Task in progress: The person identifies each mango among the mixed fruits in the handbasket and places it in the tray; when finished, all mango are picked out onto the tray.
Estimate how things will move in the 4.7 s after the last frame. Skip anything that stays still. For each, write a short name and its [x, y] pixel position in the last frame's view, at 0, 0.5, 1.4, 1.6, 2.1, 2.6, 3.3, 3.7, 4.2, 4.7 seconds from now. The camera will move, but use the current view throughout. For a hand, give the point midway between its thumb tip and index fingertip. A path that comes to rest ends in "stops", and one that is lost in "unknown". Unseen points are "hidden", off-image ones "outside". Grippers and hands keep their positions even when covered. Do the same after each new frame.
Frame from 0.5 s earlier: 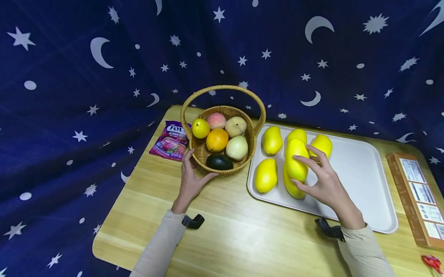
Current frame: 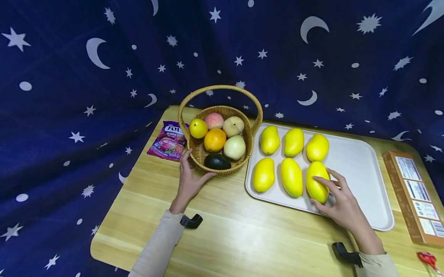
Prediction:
small yellow mango: [198, 129] [198, 129] [198, 129] [198, 129] [198, 129] [197, 128] [200, 124] [238, 134] [296, 142] [346, 149]
right hand: [322, 193] [319, 196] [267, 163] [241, 150] [206, 128] [196, 127] [203, 123] [245, 137] [308, 147] [359, 154]

